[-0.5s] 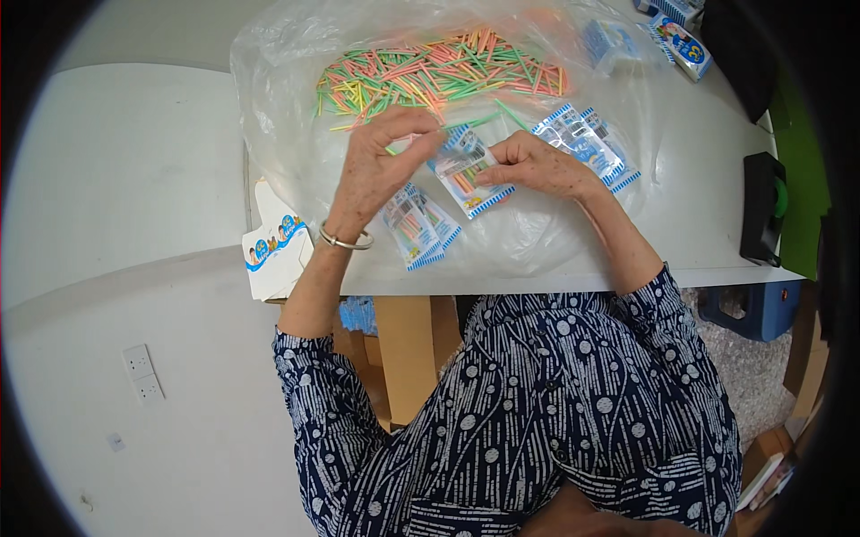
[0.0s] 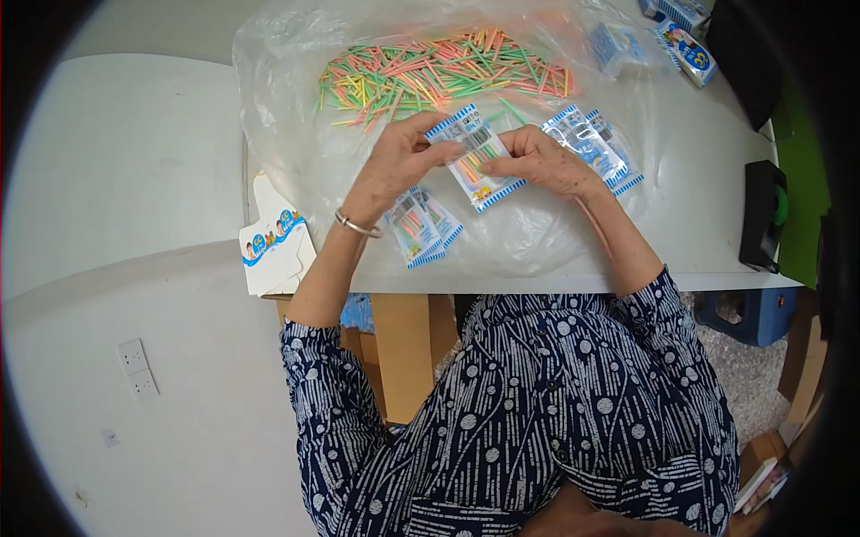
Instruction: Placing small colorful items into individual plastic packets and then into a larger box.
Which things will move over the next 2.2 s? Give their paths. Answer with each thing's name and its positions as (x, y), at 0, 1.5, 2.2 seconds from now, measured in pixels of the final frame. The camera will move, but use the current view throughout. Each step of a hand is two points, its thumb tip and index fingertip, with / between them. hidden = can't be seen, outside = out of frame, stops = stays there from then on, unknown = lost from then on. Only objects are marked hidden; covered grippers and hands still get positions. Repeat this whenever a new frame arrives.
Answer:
blue-striped packet filled with colorful sticks: (474, 158) (416, 234) (416, 234)
empty blue-striped plastic packet: (583, 145) (553, 132) (505, 178)
left hand: (456, 145)/(454, 122) (510, 137)/(499, 112) (490, 154)/(491, 151)
right hand: (480, 168)/(480, 174) (576, 149)/(575, 131) (512, 169)/(517, 171)

